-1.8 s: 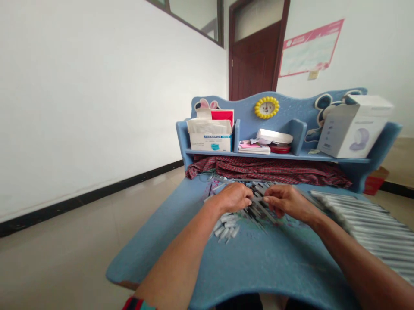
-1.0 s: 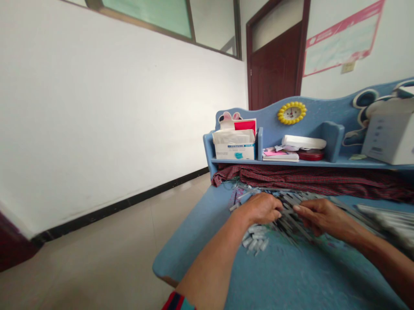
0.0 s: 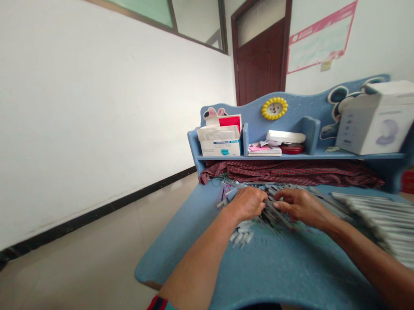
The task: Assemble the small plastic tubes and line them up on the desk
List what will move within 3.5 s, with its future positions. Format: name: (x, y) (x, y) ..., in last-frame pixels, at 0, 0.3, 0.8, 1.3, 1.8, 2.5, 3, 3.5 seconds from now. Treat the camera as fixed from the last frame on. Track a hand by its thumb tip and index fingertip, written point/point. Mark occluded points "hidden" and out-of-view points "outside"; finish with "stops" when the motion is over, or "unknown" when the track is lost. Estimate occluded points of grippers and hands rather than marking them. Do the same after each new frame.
grey plastic pen tube: (270, 199) (272, 197) (276, 192) (277, 192) (270, 190) (270, 190) (267, 190) (260, 191)
left hand: (264, 206)/(264, 207) (259, 199)/(263, 196) (255, 211)/(260, 213) (259, 208)/(259, 209) (247, 185)/(249, 185) (247, 184)/(248, 184) (249, 182)/(249, 183) (248, 178)/(245, 181)
right hand: (274, 205)/(278, 209) (283, 202)/(290, 210) (286, 196)/(291, 204) (287, 194)/(293, 202) (287, 195)/(293, 204) (287, 196)/(293, 203) (282, 197)/(287, 204) (270, 201)/(272, 209)

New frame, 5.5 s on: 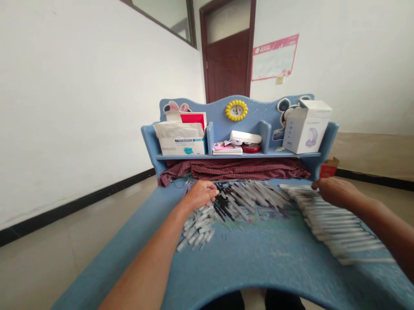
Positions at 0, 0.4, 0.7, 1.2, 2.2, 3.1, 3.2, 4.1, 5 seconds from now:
grey plastic pen tube: hidden hidden hidden (217, 184) (198, 181) (197, 182) (200, 182) (205, 182) (211, 185)
left hand: (219, 193)/(219, 195) (218, 193)/(218, 196) (217, 195)/(218, 197) (218, 184)/(216, 188) (202, 179)/(199, 183) (203, 180)/(200, 185) (206, 180)/(204, 185) (208, 179)/(208, 184) (213, 182)/(213, 187)
right hand: (324, 189)/(314, 191) (257, 207)/(261, 208) (254, 208)/(254, 208) (233, 197)/(236, 203) (228, 196)/(231, 202) (227, 206)/(233, 216) (224, 202)/(231, 213) (241, 205)/(240, 206) (230, 195)/(230, 193)

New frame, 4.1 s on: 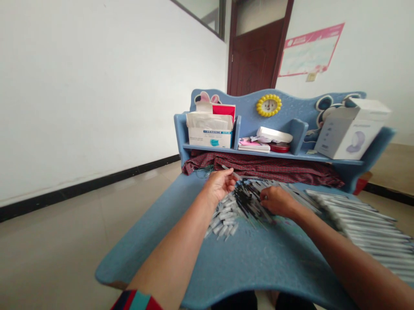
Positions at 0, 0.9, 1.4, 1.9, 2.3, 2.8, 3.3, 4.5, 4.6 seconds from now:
grey plastic pen tube: (232, 173) (237, 176) (241, 179) stops
left hand: (234, 170)/(235, 175) (239, 175)/(239, 179) (243, 176)/(244, 181) (247, 176)/(246, 183) stops
right hand: (264, 202)/(262, 203) (261, 189)/(259, 188) (259, 192)/(258, 191) (255, 194)/(257, 190) (255, 194)/(257, 190) (255, 194)/(256, 190) (256, 192)/(258, 191) (254, 192)/(253, 199) (254, 190)/(253, 199)

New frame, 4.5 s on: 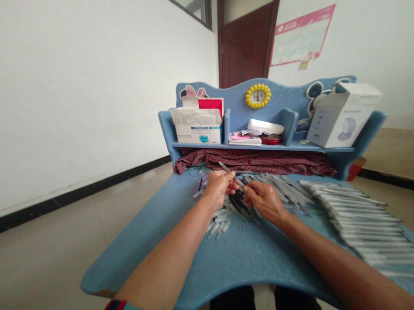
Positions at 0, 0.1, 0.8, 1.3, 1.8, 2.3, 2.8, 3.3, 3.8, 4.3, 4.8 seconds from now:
grey plastic pen tube: (232, 175) (232, 175) (231, 175) (233, 175) (233, 175) (235, 173) (236, 170) (238, 167) (237, 168) (244, 168) (256, 165)
left hand: (236, 174)/(235, 178) (236, 174)/(235, 178) (236, 173)/(235, 178) (237, 173)/(235, 178) (238, 174)/(236, 178) (239, 172)/(238, 176) (242, 169)/(241, 173) (241, 169)/(240, 169) (242, 169)/(241, 170) (247, 175)/(247, 177) (239, 191)/(241, 193)
right hand: (244, 188)/(244, 195) (244, 186)/(244, 195) (243, 186)/(244, 193) (243, 187)/(245, 195) (243, 185)/(246, 194) (244, 185)/(249, 190) (251, 179)/(249, 190) (255, 174)/(251, 189) (254, 176)/(252, 190) (251, 179)/(253, 187) (260, 175)/(262, 182)

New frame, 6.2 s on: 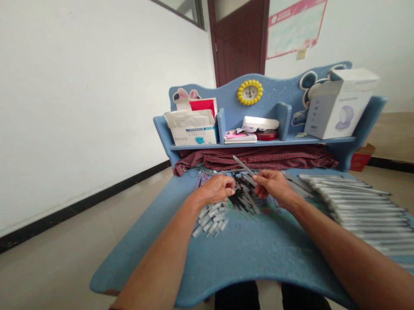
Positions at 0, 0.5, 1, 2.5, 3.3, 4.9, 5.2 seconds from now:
grey plastic pen tube: (245, 167) (235, 175) (233, 179) (232, 178) (278, 168) (328, 184) (320, 182)
left hand: (234, 194)/(235, 196) (218, 172)/(218, 169) (216, 172)/(217, 169) (220, 168)/(219, 169) (237, 178)/(237, 179) (227, 198)/(228, 200) (223, 197)/(225, 199)
right hand: (251, 177)/(256, 184) (247, 185)/(254, 192) (247, 187)/(251, 193) (244, 187)/(247, 195) (281, 174)/(276, 176) (355, 186)/(333, 180) unknown

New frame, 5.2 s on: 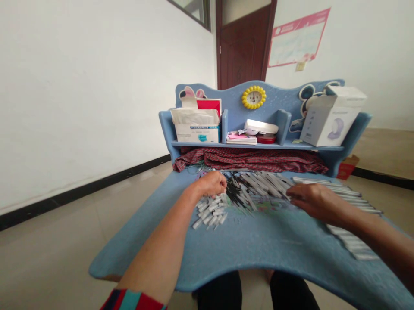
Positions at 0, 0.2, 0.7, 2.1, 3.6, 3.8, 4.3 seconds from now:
grey plastic pen tube: hidden hidden hidden (202, 159) (222, 170) (230, 174) (225, 168)
left hand: (223, 192)/(226, 195) (222, 191)/(224, 193) (229, 186)/(228, 190) (206, 157)/(203, 161) (229, 170)/(225, 173) (233, 171)/(230, 174) (224, 164)/(224, 167)

